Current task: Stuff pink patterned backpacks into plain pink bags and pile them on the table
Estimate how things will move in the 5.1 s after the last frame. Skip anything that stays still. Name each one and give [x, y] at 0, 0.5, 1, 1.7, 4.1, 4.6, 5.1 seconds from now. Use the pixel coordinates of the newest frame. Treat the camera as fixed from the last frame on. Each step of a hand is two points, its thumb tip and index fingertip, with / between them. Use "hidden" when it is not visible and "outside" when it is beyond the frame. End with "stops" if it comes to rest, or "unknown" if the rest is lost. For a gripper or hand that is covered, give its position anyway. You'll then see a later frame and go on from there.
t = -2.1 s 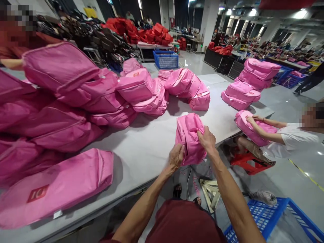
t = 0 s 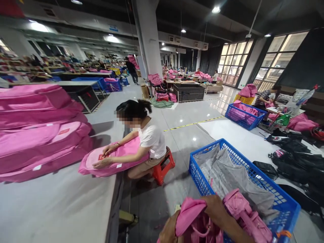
pink backpack with checked flap: [195, 223] [190, 216] outside outside outside outside outside
left hand: [179, 225]/[182, 208] [179, 193]/[176, 204] [163, 221]/[162, 238] [141, 236]/outside outside outside outside

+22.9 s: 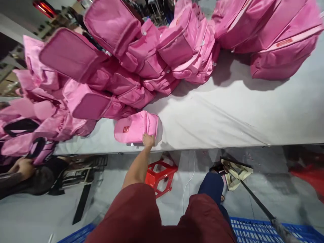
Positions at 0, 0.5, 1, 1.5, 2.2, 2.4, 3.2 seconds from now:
plain pink bag with red label: [137, 128] [144, 128] [191, 136] [202, 130] [295, 191] [303, 192] [241, 147]
left hand: [154, 135]/[149, 133] [167, 137]/[162, 133] [174, 145]/[167, 146] [181, 129]/[180, 134] [255, 205]/[248, 197] [263, 186]/[261, 183] [231, 144]/[224, 150]

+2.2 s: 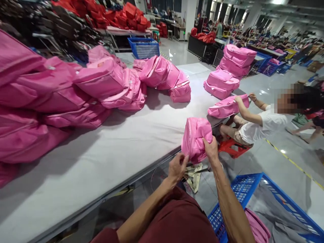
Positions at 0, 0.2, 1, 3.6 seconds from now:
plain pink bag with red label: [196, 139] [197, 136] [170, 131] [198, 176]
left hand: [188, 156]/[186, 157] [183, 141]/[185, 144] [162, 128]/[162, 134] [193, 198]/[201, 197]
right hand: [204, 137]/[208, 136] [204, 133]/[205, 133] [177, 123]/[179, 125] [219, 190]/[217, 179]

